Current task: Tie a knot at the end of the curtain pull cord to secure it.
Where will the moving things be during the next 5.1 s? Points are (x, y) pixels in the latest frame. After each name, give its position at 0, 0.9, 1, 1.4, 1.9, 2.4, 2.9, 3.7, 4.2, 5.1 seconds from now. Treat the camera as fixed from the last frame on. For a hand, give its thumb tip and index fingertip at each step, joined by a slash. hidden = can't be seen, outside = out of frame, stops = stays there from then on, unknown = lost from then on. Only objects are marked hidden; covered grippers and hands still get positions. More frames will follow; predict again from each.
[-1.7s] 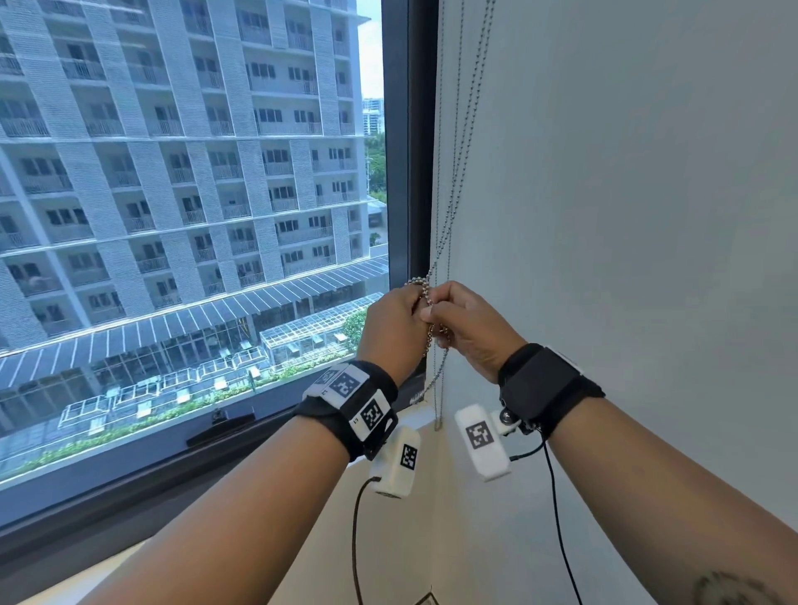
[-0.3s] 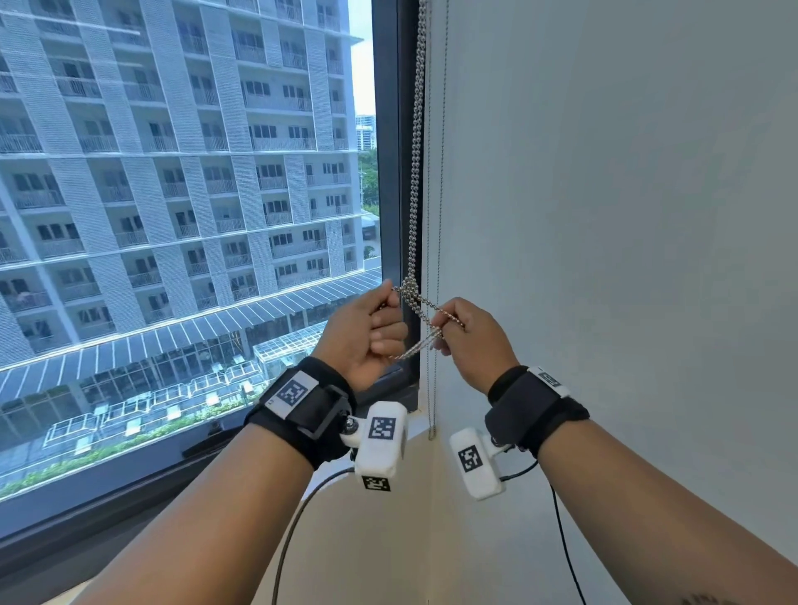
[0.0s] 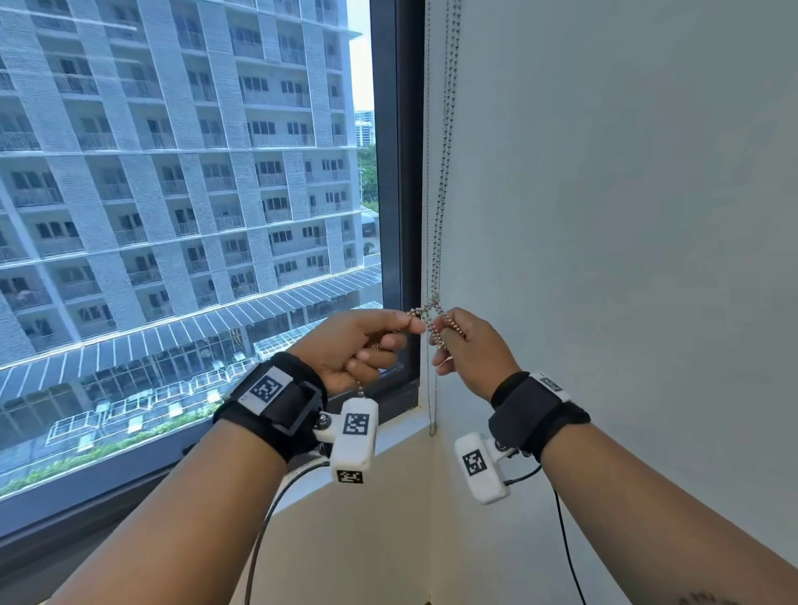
silver beaded curtain pull cord: (431, 312) (430, 342) (433, 346) (431, 228) (417, 144) (398, 64) (382, 105) (436, 169) (469, 145) (487, 219)
left hand: (403, 318)/(417, 328) (425, 404)/(424, 423) (422, 404)/(413, 419) (443, 295)/(470, 299) (395, 169)/(404, 163) (361, 147)/(388, 142) (388, 174)/(380, 161) (449, 195)/(441, 219) (445, 145)/(448, 150) (429, 230)/(440, 244)
right hand: (449, 329)/(432, 332) (419, 341)/(412, 356) (422, 352)/(416, 369) (409, 332)/(412, 346) (418, 147)/(424, 171) (417, 26)/(414, 56) (418, 66)/(415, 80) (447, 172)/(429, 170) (467, 182)/(468, 164) (497, 194)/(471, 214)

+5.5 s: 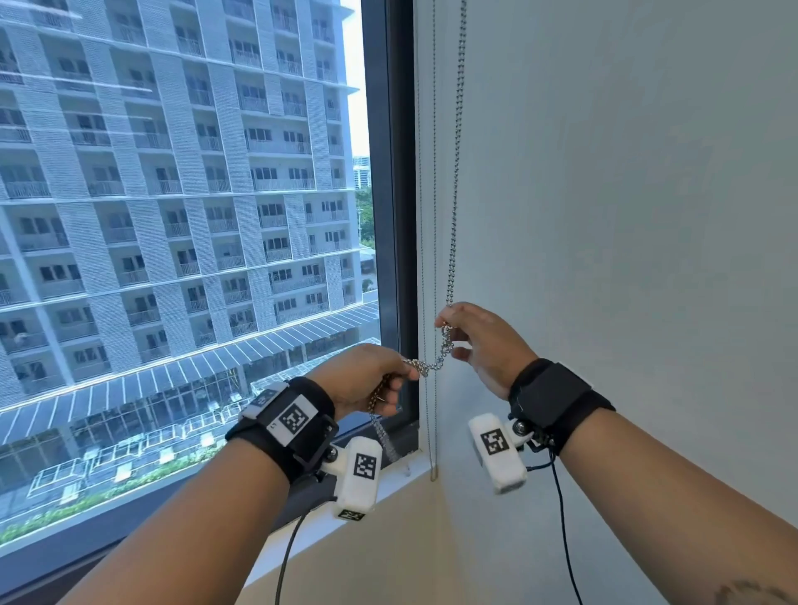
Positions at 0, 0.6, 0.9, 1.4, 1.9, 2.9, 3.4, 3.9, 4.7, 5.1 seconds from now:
silver beaded curtain pull cord: (446, 332) (444, 237) (438, 215) (416, 156) (380, 152) (405, 183) (410, 199) (424, 217) (426, 210) (423, 204)
left hand: (405, 367)/(417, 379) (424, 280)/(462, 274) (428, 281)/(453, 262) (400, 199)/(410, 185) (377, 191)/(381, 195) (424, 188)/(435, 215) (421, 217)/(428, 229) (429, 233)/(427, 241) (421, 203)/(429, 210) (410, 199)/(421, 204)
right hand: (446, 311)/(439, 324) (414, 326)/(410, 339) (426, 290)/(434, 308) (429, 140)/(427, 160) (383, 120)/(394, 139) (432, 208)/(420, 198) (429, 222)/(427, 210) (433, 227)/(429, 231) (444, 231)/(444, 254) (441, 239)/(437, 245)

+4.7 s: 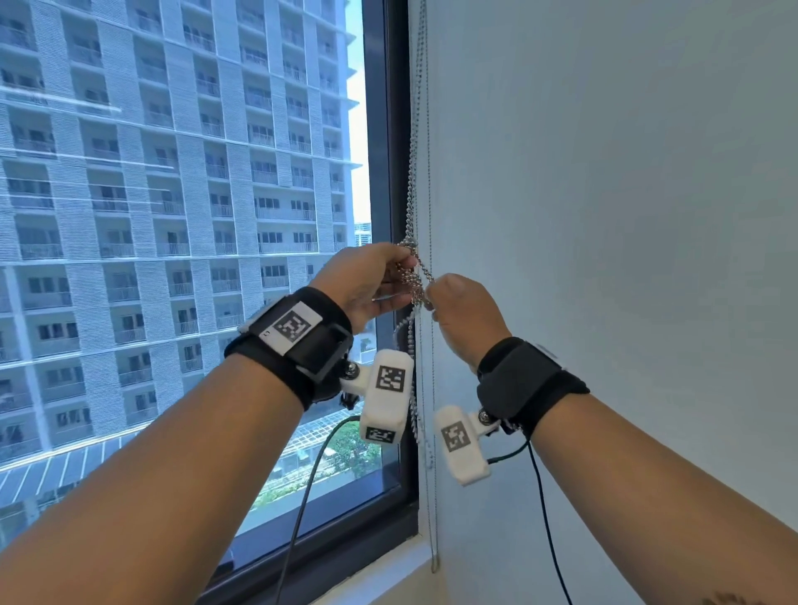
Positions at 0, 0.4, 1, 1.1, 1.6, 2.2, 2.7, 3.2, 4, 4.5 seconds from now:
silver beaded curtain pull cord: (411, 262) (408, 255) (421, 265) (429, 263) (451, 325) (451, 325) (420, 258) (434, 230) (447, 183) (444, 179)
left hand: (406, 255)/(415, 261) (394, 250)/(406, 255) (409, 285)/(412, 299) (413, 295)/(415, 314) (410, 397)/(421, 413) (442, 389)/(425, 403) (448, 339)/(497, 268) (489, 279)/(487, 272) (429, 231)/(444, 217) (454, 173)/(453, 203)
right hand: (432, 285)/(432, 310) (430, 293)/(425, 300) (431, 298)/(429, 305) (440, 297)/(439, 303) (458, 335)/(452, 318) (437, 365)/(426, 370) (442, 326)/(424, 309) (427, 198)/(444, 208) (454, 165)/(446, 156) (468, 156)/(468, 159)

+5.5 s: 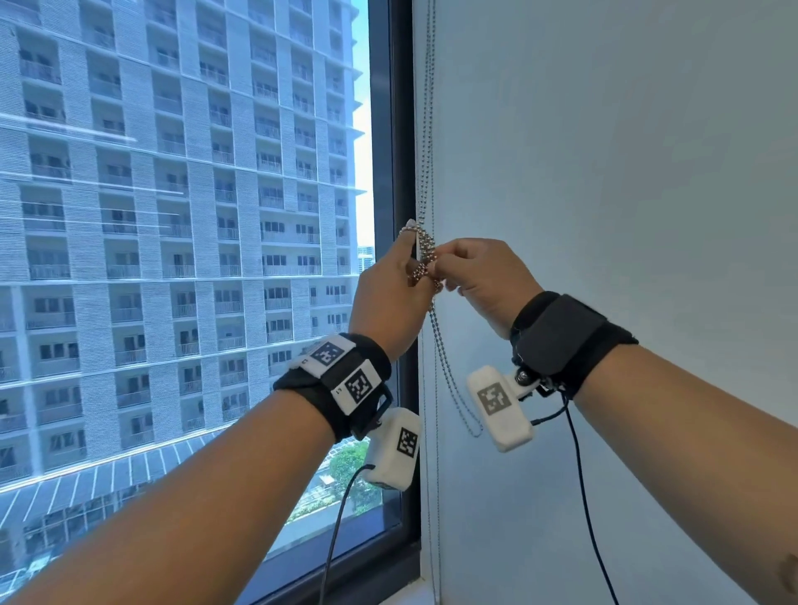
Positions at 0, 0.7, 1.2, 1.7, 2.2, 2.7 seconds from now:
silver beaded curtain pull cord: (424, 250) (413, 260) (413, 289) (413, 326) (414, 366) (419, 365)
left hand: (432, 272)/(420, 227) (428, 295)/(412, 288) (425, 313)/(417, 305) (414, 345)/(403, 338) (402, 380)/(392, 370) (430, 316)/(436, 329)
right hand: (436, 269)/(429, 271) (436, 271)/(417, 252) (399, 258)/(389, 267) (408, 294)/(397, 319) (405, 338)/(393, 353) (413, 333)/(392, 345)

